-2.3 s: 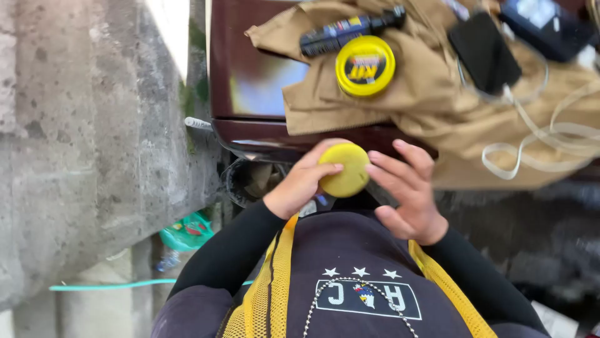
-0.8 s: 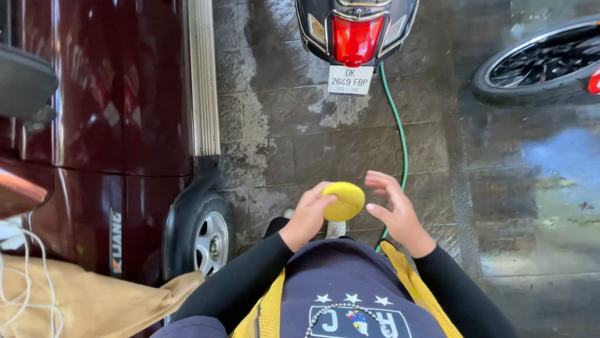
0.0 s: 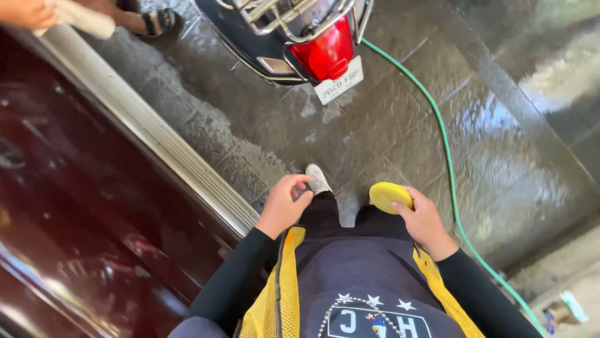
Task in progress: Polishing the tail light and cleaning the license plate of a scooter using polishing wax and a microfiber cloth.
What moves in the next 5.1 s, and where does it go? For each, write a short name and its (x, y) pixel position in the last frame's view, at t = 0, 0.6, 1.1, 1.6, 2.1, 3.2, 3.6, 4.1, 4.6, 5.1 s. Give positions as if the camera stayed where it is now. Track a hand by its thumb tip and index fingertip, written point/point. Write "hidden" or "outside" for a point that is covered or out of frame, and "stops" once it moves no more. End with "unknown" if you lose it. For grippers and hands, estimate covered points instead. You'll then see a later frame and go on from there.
round yellow foam applicator pad: (390, 197) (399, 179) (378, 70) (350, 75) (349, 75) (320, 94) (326, 96) (342, 84) (337, 93) (348, 77)
left hand: (310, 195)/(309, 180) (308, 165)/(306, 153) (311, 110)/(312, 107) (305, 115)/(307, 108) (297, 120)/(302, 112) stops
right hand: (395, 204)/(393, 190) (405, 184)/(401, 169) (378, 79)/(374, 64) (349, 83)/(344, 71) (352, 79)/(354, 62) (325, 102)/(321, 92) (329, 102)/(323, 95) (338, 93)/(336, 82) (340, 97)/(338, 88) (352, 85)/(350, 72)

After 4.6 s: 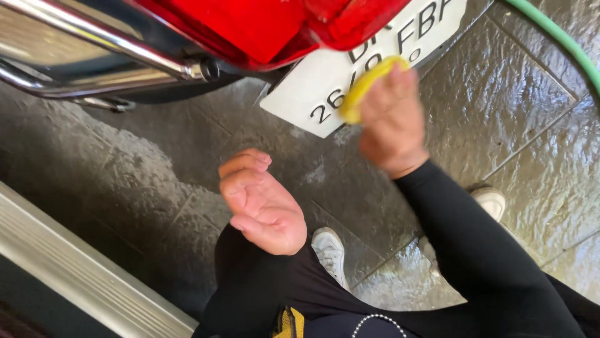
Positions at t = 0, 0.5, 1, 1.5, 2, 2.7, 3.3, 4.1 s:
round yellow foam applicator pad: (372, 88) (415, 26) (398, 64) (418, 53) (332, 122) (358, 106) (384, 26) outside
left hand: (232, 222)/(263, 176) (227, 221)/(259, 178) (264, 201)/(276, 142) (279, 204)/(255, 111) (245, 202)/(273, 117) (223, 198)/(282, 122) (233, 196)/(285, 118) (302, 223)/(267, 159)
right hand: (382, 97)/(377, 71) (426, 54)/(426, 2) (402, 85)/(403, 49) (407, 83)/(398, 55) (350, 132)/(334, 114) (360, 117)/(348, 105) (384, 67)/(357, 35) (416, 30)/outside

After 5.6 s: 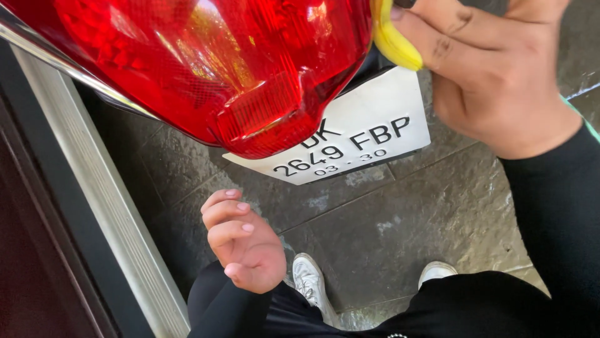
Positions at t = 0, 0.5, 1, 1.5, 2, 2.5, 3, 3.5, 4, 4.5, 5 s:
round yellow foam applicator pad: (392, 34) (395, 36) (384, 69) (381, 71) (385, 96) (483, 90) (466, 66) (288, 147) (253, 145) (227, 186) (230, 152)
left hand: (228, 271)/(250, 224) (235, 267)/(258, 219) (256, 292)/(272, 237) (273, 282)/(286, 229) (281, 285)/(296, 233) (284, 247)/(275, 229) (279, 244)/(268, 243) (230, 229)/(222, 218) (207, 229)/(206, 213) (229, 199)/(192, 203) (238, 147)/(208, 136)
right hand: (446, 37)/(400, 21) (408, 81)/(389, 66) (410, 100)/(383, 97) (414, 88)/(379, 70) (409, 136)/(389, 119) (511, 108)/(487, 88) (453, 90)/(434, 71) (311, 159)/(268, 132) (267, 168)/(242, 129) (253, 188)/(241, 184) (324, 205)/(321, 210)

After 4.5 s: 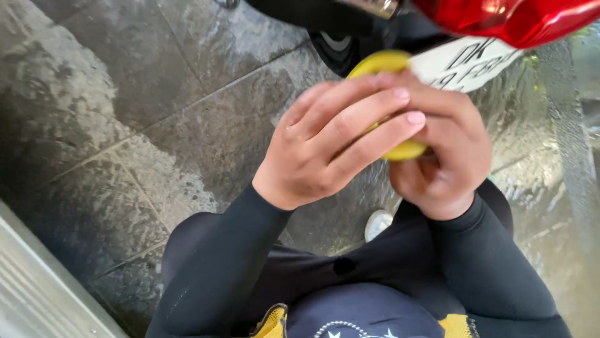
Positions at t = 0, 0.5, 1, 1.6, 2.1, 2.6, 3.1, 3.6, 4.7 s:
round yellow foam applicator pad: (390, 105) (385, 68) (388, 66) (377, 61) (385, 95) (391, 89) (392, 93) (362, 77) (413, 64)
left hand: (379, 123)/(411, 111) (372, 67)/(380, 40) (362, 65)/(394, 40) (375, 75)/(390, 42) (366, 115)/(384, 92) (378, 115)/(394, 91) (370, 104)/(389, 93) (361, 97)/(373, 72) (390, 81)/(391, 53)
right hand: (398, 113)/(398, 105) (416, 142)/(423, 145) (439, 137)/(445, 135) (434, 141)/(434, 138) (436, 135)/(435, 135) (431, 128)/(435, 133) (435, 125)/(438, 129) (439, 127)/(440, 127) (437, 135)/(436, 131)

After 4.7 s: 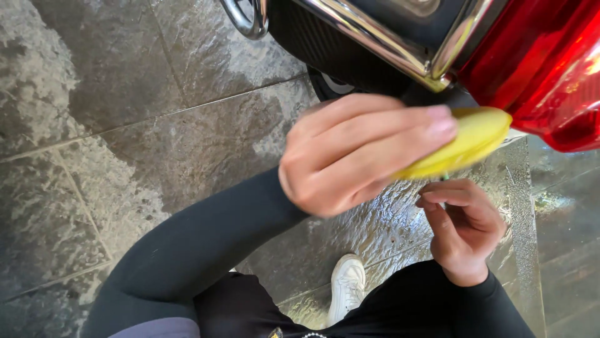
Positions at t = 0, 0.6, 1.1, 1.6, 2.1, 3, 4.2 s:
round yellow foam applicator pad: (452, 143) (404, 134) (380, 142) (426, 126) (393, 114) (363, 154) (380, 121)
left hand: (414, 150)/(436, 129) (378, 139)/(402, 119) (384, 164)/(366, 152) (399, 134)/(438, 118) (387, 129)/(408, 116) (342, 164)/(356, 157) (378, 133)/(386, 118)
right hand: (431, 200)/(430, 195) (437, 207)/(435, 202) (432, 207)/(432, 201) (426, 205)/(426, 200) (421, 201)/(419, 194) (416, 189)/(414, 183) (430, 198)/(428, 197)

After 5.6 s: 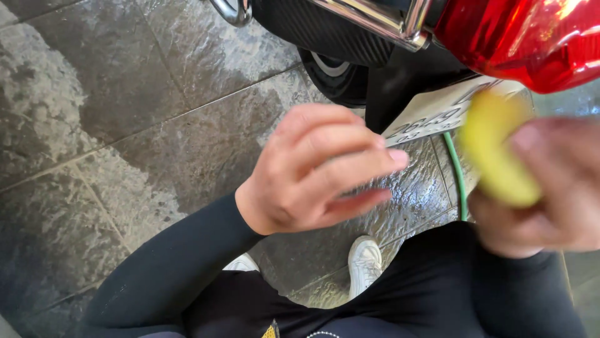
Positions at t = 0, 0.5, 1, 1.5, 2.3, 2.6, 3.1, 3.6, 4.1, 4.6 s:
round yellow foam applicator pad: (499, 148) (500, 106) (521, 107) (546, 72) (582, 42) (587, 37) (523, 85) (506, 87) outside (576, 46)
left hand: (384, 178)/(401, 158) (356, 180)/(369, 178) (379, 175)/(392, 174) (455, 200)/(483, 203) (463, 167)/(487, 161) (434, 160)/(456, 150) (433, 165)/(452, 156) (428, 164)/(444, 157) (419, 161)/(433, 155) (427, 164)/(444, 157)
right hand: (476, 166)/(502, 143) (505, 135)/(499, 89) (528, 101)/(523, 57) (543, 85)/(549, 55) (596, 67)/(577, 53) outside/(591, 47) (529, 81)/(531, 61) (491, 71)/(515, 60) (590, 55)/outside (528, 77)/(547, 52)

